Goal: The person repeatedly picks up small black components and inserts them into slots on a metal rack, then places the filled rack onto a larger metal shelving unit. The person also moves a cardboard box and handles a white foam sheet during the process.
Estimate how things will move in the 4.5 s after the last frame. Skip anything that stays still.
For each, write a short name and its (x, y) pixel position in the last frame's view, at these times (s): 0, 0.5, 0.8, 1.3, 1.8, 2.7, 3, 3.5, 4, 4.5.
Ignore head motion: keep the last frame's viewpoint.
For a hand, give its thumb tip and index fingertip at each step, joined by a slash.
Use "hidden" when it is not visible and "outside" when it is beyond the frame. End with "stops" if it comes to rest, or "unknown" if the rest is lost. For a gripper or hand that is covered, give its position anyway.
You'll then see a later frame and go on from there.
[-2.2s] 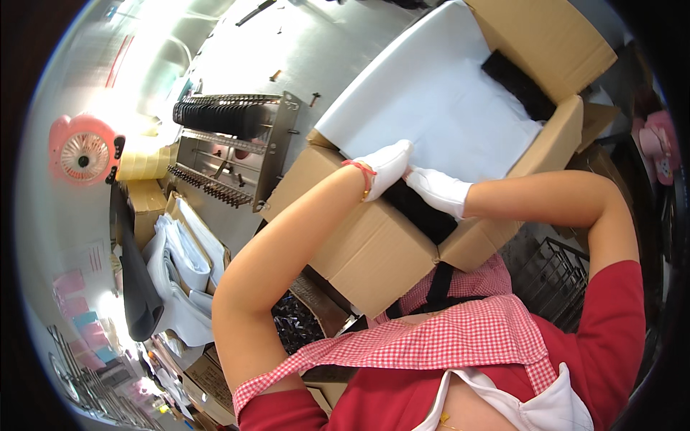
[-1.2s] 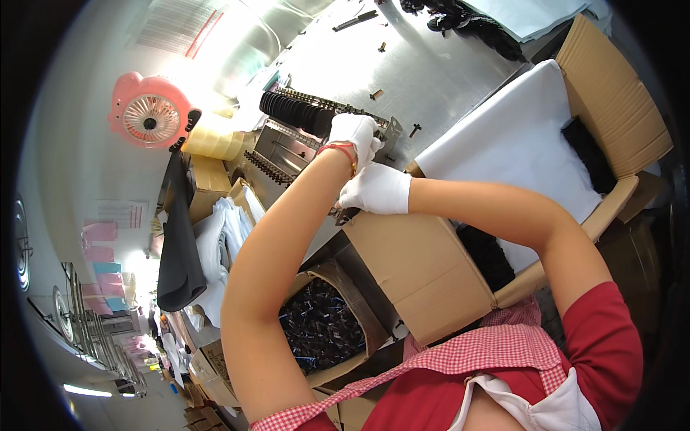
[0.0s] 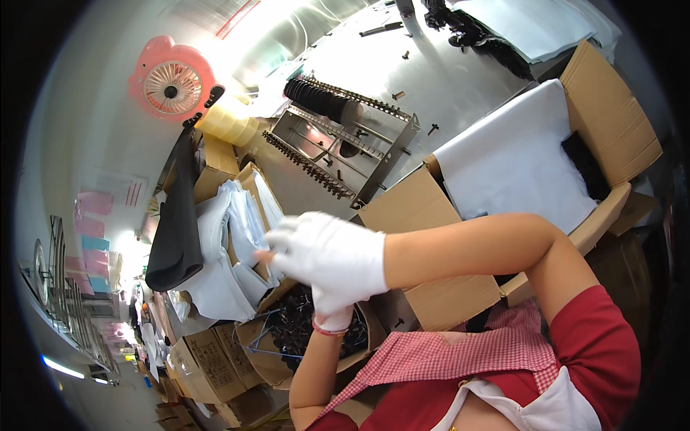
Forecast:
stack of dark lenses: (378, 163) (376, 150) (376, 137) (358, 147) (348, 141) (351, 120) (346, 136) (346, 128) (419, 188) (472, 221)
left hand: (353, 265)/(344, 244) (337, 127)/(307, 111) (362, 117)/(348, 113) (352, 144)/(348, 133) (333, 107)/(304, 104) (323, 119)/(326, 123) (302, 99)/(290, 74) (286, 105)/(277, 95) (448, 197)/(406, 158) (480, 218)/(468, 206)
right hand: (308, 293)/(270, 256) (372, 164)/(352, 141) (367, 148)/(356, 122) (349, 167)/(334, 118) (352, 153)/(334, 134) (343, 139)/(338, 112) (348, 154)/(337, 137) (336, 147)/(338, 121) (423, 225)/(407, 169) (512, 218)/(500, 198)

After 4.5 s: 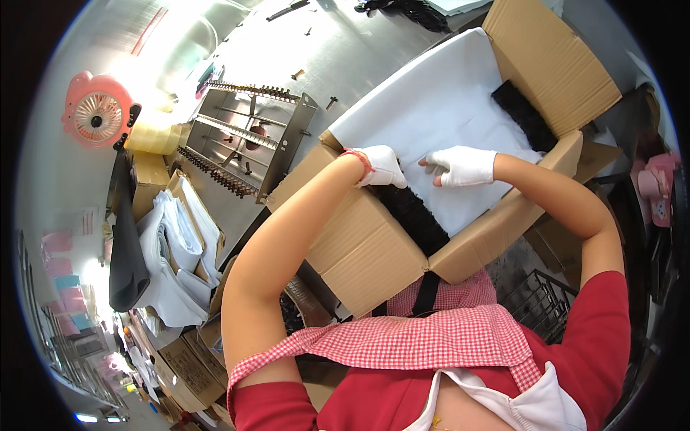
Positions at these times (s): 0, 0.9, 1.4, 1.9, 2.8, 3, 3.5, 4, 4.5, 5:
slotted metal lens rack: (248, 140) (235, 125) (186, 228) (226, 320) (249, 317) (249, 286) (342, 229) (498, 167) (527, 397) outside
thin metal rods: hidden hidden hidden (285, 171) (380, 49) outside (527, 19) hidden hidden hidden
left hand: (400, 187)/(389, 175) (339, 165)/(331, 161) (200, 268)/(131, 260) (227, 341)/(186, 324) (251, 351)/(215, 322) (239, 335)/(195, 296) (324, 280)/(294, 197) (473, 201)/(531, 109) (489, 262)/(537, 266) (535, 295)/(556, 307)
right hand: (437, 182)/(423, 163) (269, 157)/(265, 135) (208, 150)/(222, 131) (287, 96)/(285, 109) outside unknown

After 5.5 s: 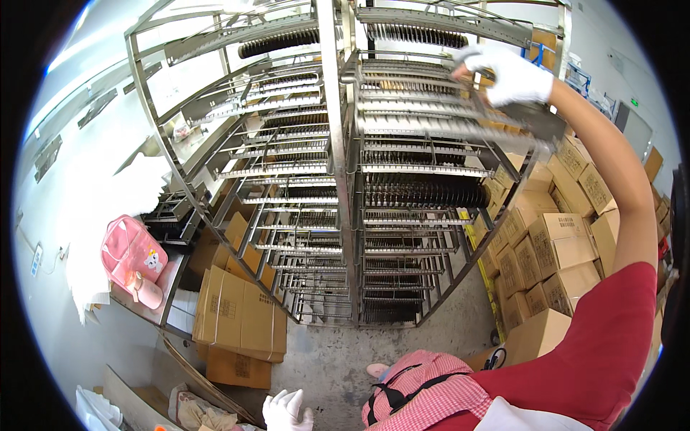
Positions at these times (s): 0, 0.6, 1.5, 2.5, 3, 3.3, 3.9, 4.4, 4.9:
slotted metal lens rack: (453, 106) (426, 162) hidden hidden hidden hidden hidden hidden hidden
right hand: (481, 100)/(459, 72) (439, 179)/(446, 163) unknown

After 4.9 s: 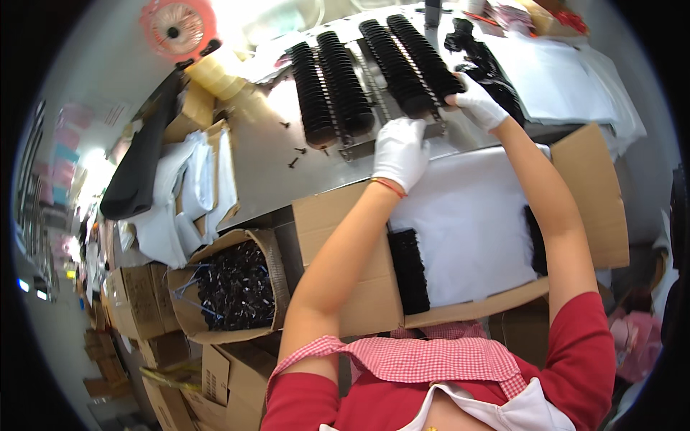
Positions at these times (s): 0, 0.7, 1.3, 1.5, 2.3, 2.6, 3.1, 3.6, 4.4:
slotted metal lens rack: (372, 86) (360, 93) (358, 94) (358, 97) (358, 93) (355, 97) (350, 94) (357, 96) (354, 100)
stack of dark lenses: (431, 65) (419, 55) (415, 60) (412, 66) (403, 161) (407, 146) (391, 144) (409, 139) (377, 122)
small stack of dark lenses: hidden hidden hidden hidden (398, 28) (398, 28) (398, 28) (401, 33) (417, 64)
left hand: (426, 142)/(423, 126) (405, 142)/(398, 127) (409, 151)/(406, 140) (410, 154)/(410, 141) (405, 137)/(406, 136) (415, 153)/(410, 144) (406, 135)/(403, 127) (424, 149)/(413, 141) (402, 119)/(389, 110)
right hand: (447, 99)/(440, 75) (437, 99)/(423, 77) (420, 86)/(416, 57) (414, 91)/(405, 61) (417, 93)/(421, 74) (403, 68)/(392, 47) (407, 67)/(390, 47) (403, 48)/(410, 30) (414, 73)/(404, 59)

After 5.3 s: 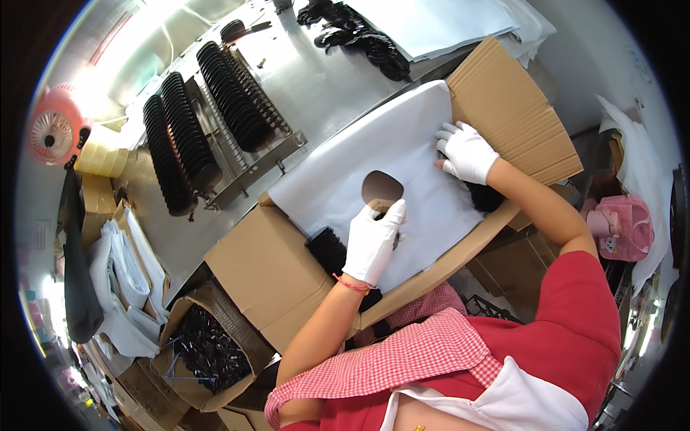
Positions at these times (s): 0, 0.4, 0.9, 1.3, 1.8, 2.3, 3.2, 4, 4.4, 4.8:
slotted metal lens rack: (216, 129) (216, 129) (216, 129) (216, 129) (218, 132) (214, 133) (214, 133) (211, 130) (206, 133) (177, 160)
stack of dark lenses: (382, 196) (371, 254) (327, 237) hidden hidden hidden hidden hidden hidden hidden
small stack of dark lenses: (232, 31) (232, 31) (232, 31) (232, 31) (229, 45) (285, 160) hidden hidden hidden hidden
stack of dark lenses: (190, 131) (190, 131) (190, 131) (190, 131) (190, 131) (190, 131) (190, 131) (205, 165) (201, 176) (210, 228)
left hand: (401, 201)/(402, 208) (378, 241)/(383, 242) (219, 407)/(208, 390) (291, 170)/(266, 147) (301, 157)/(283, 149) (271, 147)/(274, 133) (312, 215)/(316, 200) (231, 191)/(227, 185) (231, 189)/(227, 182) (205, 215)/(203, 199)
right hand: (436, 162)/(440, 149) (365, 245)/(352, 242) (326, 240)/(323, 218) (257, 48)/(266, 30) (234, 48)/(234, 44) (285, 125)/(269, 113) (436, 134)/(440, 133) (222, 171)/(210, 142) (218, 175)/(188, 158) (216, 194)/(185, 191)

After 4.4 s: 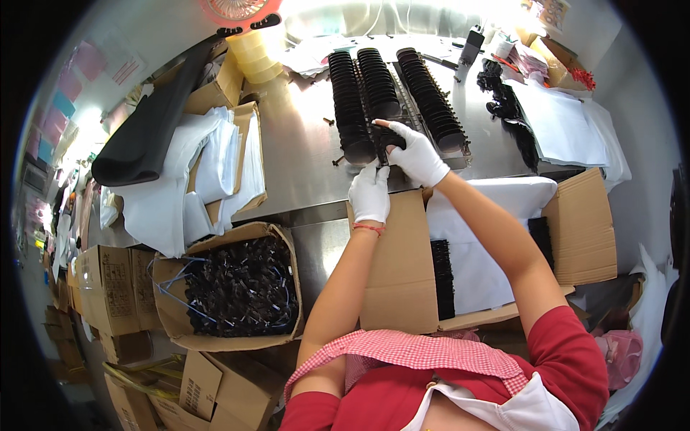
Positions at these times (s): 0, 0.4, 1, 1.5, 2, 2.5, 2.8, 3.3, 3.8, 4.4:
slotted metal lens rack: (399, 111) (398, 111) (392, 111) (383, 112) (384, 109) (386, 115) (366, 107) (386, 116) (379, 117) (383, 104)
stack of dark lenses: (390, 138) (396, 178) (405, 176) (411, 174) hidden hidden hidden hidden hidden hidden
left hand: (385, 166)/(379, 159) (379, 168)/(372, 156) (418, 175)/(417, 162) (399, 144)/(407, 140) (415, 168)/(414, 159) (428, 166)/(423, 156) (378, 128)/(375, 121) (418, 179)/(412, 161) (420, 172)/(415, 161) (411, 153)/(406, 145)
right hand: (391, 148)/(378, 117) (407, 158)/(386, 137) (377, 120)/(367, 94) (392, 117)/(373, 102) (367, 86)/(361, 73) (382, 80)/(364, 65) (404, 144)/(383, 134) (354, 78)/(351, 63) (346, 78)/(333, 67) (379, 65)/(376, 64)

